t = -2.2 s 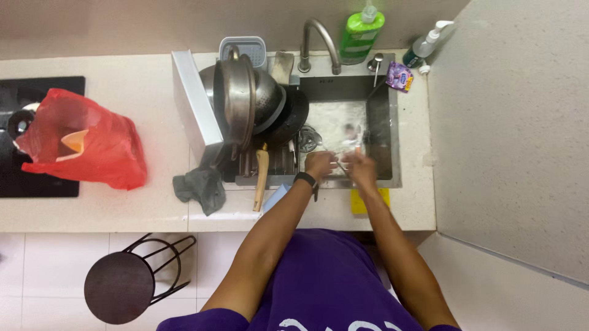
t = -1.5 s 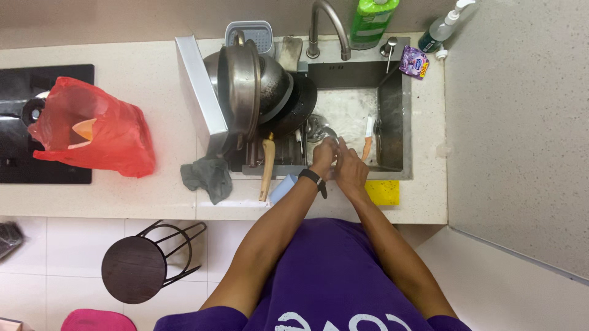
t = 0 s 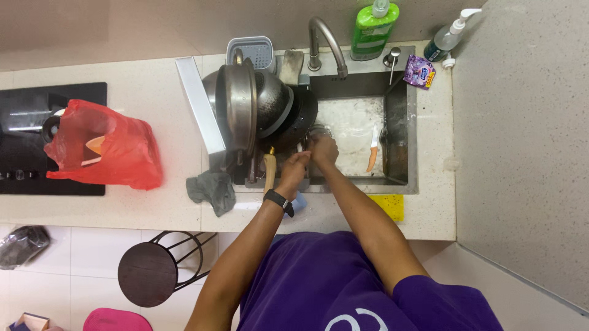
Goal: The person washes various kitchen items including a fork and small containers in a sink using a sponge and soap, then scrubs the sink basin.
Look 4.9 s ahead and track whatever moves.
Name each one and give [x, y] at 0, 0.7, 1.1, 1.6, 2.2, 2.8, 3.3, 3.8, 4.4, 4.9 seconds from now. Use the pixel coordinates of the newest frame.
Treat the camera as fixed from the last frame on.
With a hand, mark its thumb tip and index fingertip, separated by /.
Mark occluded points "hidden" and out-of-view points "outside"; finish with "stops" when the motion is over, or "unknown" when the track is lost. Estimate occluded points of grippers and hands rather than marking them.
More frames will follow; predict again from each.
orange-handled knife: [374, 150] [374, 150] [374, 150] [374, 150] [374, 150] [369, 139] [363, 128] [341, 153] [344, 163] [314, 162]
left hand: [307, 155]/[311, 152] [299, 157]/[304, 154] [301, 156]/[306, 154] [300, 158]/[306, 155] [301, 158]/[307, 155] [314, 154]/[320, 153] [332, 162]/[338, 162] [350, 152]/[355, 155] [356, 153]/[359, 150] [336, 159]/[342, 156]
right hand: [308, 136]/[311, 135] [306, 151]/[308, 152] [308, 140]/[310, 136] [312, 128]/[312, 128] [319, 132]/[318, 133] [360, 152]/[370, 153] [358, 129]/[364, 136] [362, 167]/[354, 177] [364, 176]/[357, 174] [346, 167]/[342, 164]

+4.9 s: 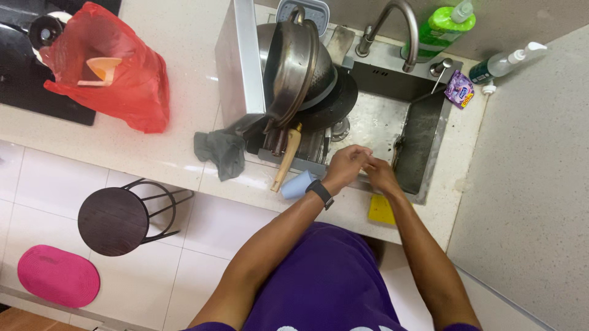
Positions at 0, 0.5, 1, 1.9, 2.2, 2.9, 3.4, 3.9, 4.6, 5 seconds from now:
orange-handled knife: [342, 151] [312, 142] stops
left hand: [366, 154]/[370, 152] [360, 150]/[363, 150] [358, 161]/[362, 159] [376, 187]/[378, 186] [372, 173]/[375, 174] [355, 170]/[358, 170] [360, 177]/[362, 177] [358, 178]/[360, 180] [357, 165]/[355, 159] [369, 133]/[374, 141]
right hand: [365, 163]/[360, 159] [342, 138]/[324, 139] [342, 151]/[338, 150] [362, 154]/[365, 153] [317, 150]/[315, 146] [296, 130]/[293, 127] [310, 112]/[309, 110] [334, 99]/[333, 92] [388, 155]/[377, 162] [385, 161]/[369, 168]

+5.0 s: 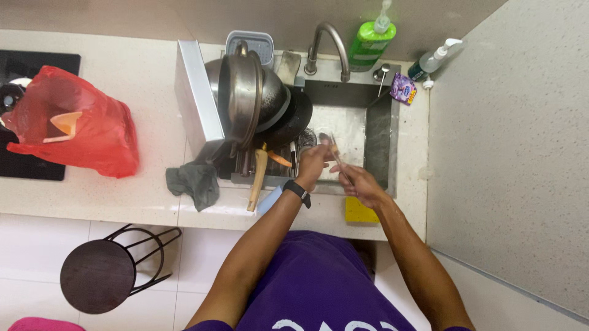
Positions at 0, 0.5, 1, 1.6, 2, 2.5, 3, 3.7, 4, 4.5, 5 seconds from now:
gold fork and metal spoons: [332, 151] [321, 147] [318, 145] [320, 155] [327, 122] [316, 147] [333, 151] [323, 153] [322, 153] [320, 155] [317, 146]
left hand: [327, 142]/[335, 149] [325, 147]/[331, 150] [324, 145]/[332, 144] [320, 145]/[330, 145] [333, 103]/[335, 103] [325, 142]/[329, 145] [332, 154]/[334, 164] [331, 153]/[334, 156] [331, 153]/[335, 151] [325, 152]/[332, 156] [322, 147]/[326, 145]
right hand: [345, 164]/[333, 174] [337, 153]/[342, 147] [318, 85]/[304, 42] [312, 83]/[315, 55] [338, 121]/[334, 123] [310, 126]/[305, 132] [330, 133]/[327, 134] [331, 159]/[328, 155] [327, 161]/[325, 160] [343, 114]/[344, 115] [338, 41]/[320, 45]

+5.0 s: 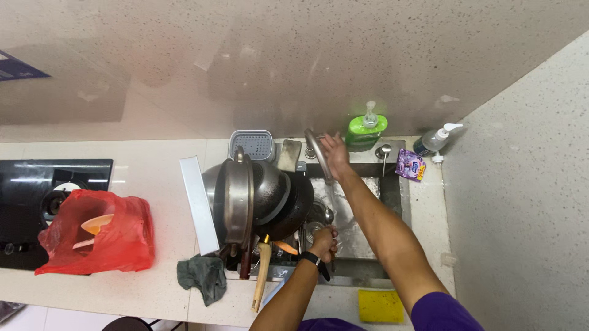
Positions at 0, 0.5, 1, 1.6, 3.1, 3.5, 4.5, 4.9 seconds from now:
light blue plastic cup: [275, 289] [275, 289] [275, 289] [275, 289] [275, 289] [275, 289] [300, 274] [289, 265]
gold fork and metal spoons: [329, 223] [330, 226] [342, 219] [291, 249] [280, 247] [278, 250] [285, 258] [287, 261]
left hand: [335, 223]/[338, 222] [337, 222]/[345, 223] [347, 220]/[353, 216] [298, 246]/[303, 241] [285, 257]/[286, 249] [283, 261]/[283, 253] [305, 277]/[291, 249] [278, 278]/[277, 269]
right hand: [337, 126]/[322, 127] [325, 142]/[320, 145] [350, 235]/[346, 238] [317, 262]/[315, 265] [277, 248]/[278, 233] [274, 251]/[274, 236] [305, 284]/[314, 253] [295, 274]/[300, 251]

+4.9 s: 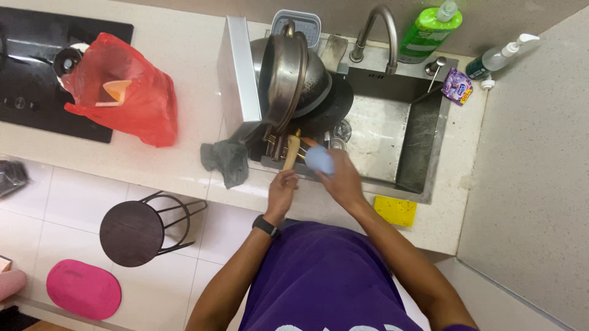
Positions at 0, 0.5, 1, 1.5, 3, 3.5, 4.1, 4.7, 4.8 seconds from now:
light blue plastic cup: [320, 160] [310, 152] [312, 148] [313, 153] stops
yellow sponge: [395, 211] [395, 211] [395, 211] [395, 211] [367, 158] [345, 155] [333, 145] [327, 142] [327, 145]
left hand: [298, 178]/[296, 171] [297, 175]/[299, 170] [298, 171]/[302, 166] [316, 172]/[316, 169] [330, 186]/[332, 183] [318, 188]/[321, 186] [331, 185]/[334, 184] stops
right hand: [319, 174]/[330, 152] [308, 162]/[316, 141] [309, 156]/[324, 136] [329, 164]/[333, 159] [354, 160]/[359, 155] [332, 161]/[333, 151] [320, 155]/[324, 148] [310, 148]/[315, 142] [313, 146]/[318, 140]

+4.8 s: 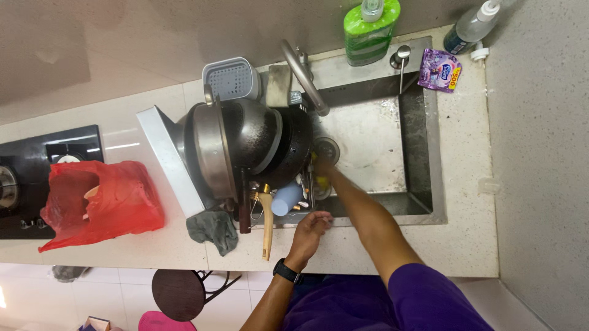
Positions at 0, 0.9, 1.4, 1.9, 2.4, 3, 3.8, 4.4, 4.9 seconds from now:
yellow sponge: [318, 165] [320, 156] [321, 160] [321, 160] [322, 161] [342, 165] [396, 159] [387, 167] [355, 159]
left hand: [324, 222]/[330, 216] [324, 221]/[329, 216] [324, 223]/[331, 217] [326, 221]/[333, 217] [325, 222]/[332, 219] [332, 220]/[337, 217] [376, 216]/[380, 207] [362, 196]/[366, 190] [347, 147]/[350, 139]
right hand: [307, 166]/[313, 157] [328, 137]/[320, 133] [323, 141]/[316, 137] [321, 143]/[313, 142] [316, 144]/[306, 142] [344, 144]/[340, 142] [420, 126]/[397, 142] [395, 138]/[379, 144] [360, 151]/[366, 142]

